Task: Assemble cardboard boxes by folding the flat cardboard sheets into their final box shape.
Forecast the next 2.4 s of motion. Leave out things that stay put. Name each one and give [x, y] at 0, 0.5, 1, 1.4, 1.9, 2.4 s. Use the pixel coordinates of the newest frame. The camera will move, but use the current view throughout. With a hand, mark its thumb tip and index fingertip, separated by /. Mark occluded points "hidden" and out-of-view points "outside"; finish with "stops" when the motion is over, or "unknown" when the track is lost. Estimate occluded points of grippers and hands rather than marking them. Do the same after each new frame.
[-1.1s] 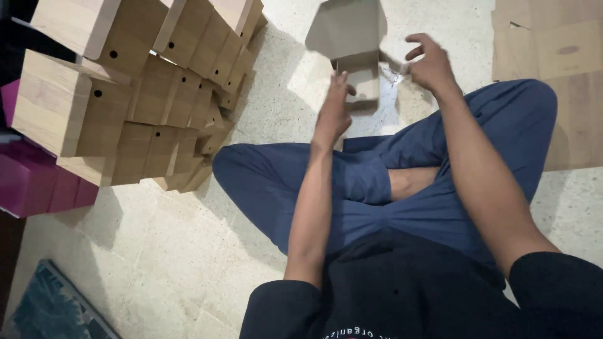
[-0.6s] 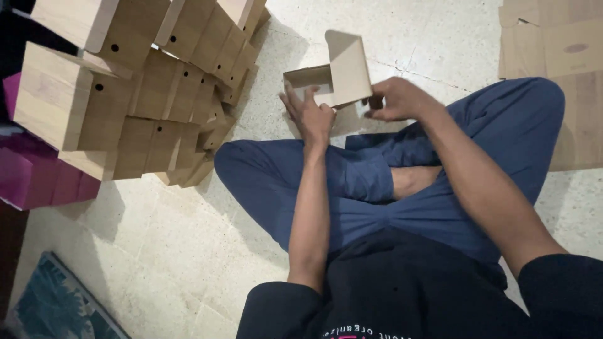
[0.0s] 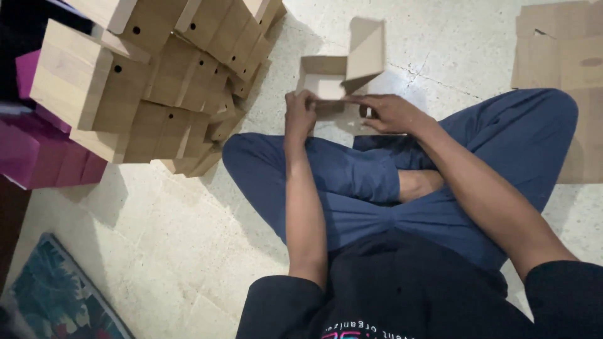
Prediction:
small open brown cardboard box with hinged lid: [337, 75] [359, 71] [360, 69] [360, 68] [356, 72] [361, 63]
left hand: [314, 106]/[316, 102] [339, 87]/[326, 84] [338, 90]/[320, 85] [337, 92]/[320, 82] [343, 88]/[333, 67] [370, 101]/[359, 99]
right hand: [361, 121]/[343, 94] [356, 93]/[366, 89] [355, 88]/[368, 88] [356, 86]/[364, 87] [351, 96]/[353, 89] [369, 79]/[375, 70]

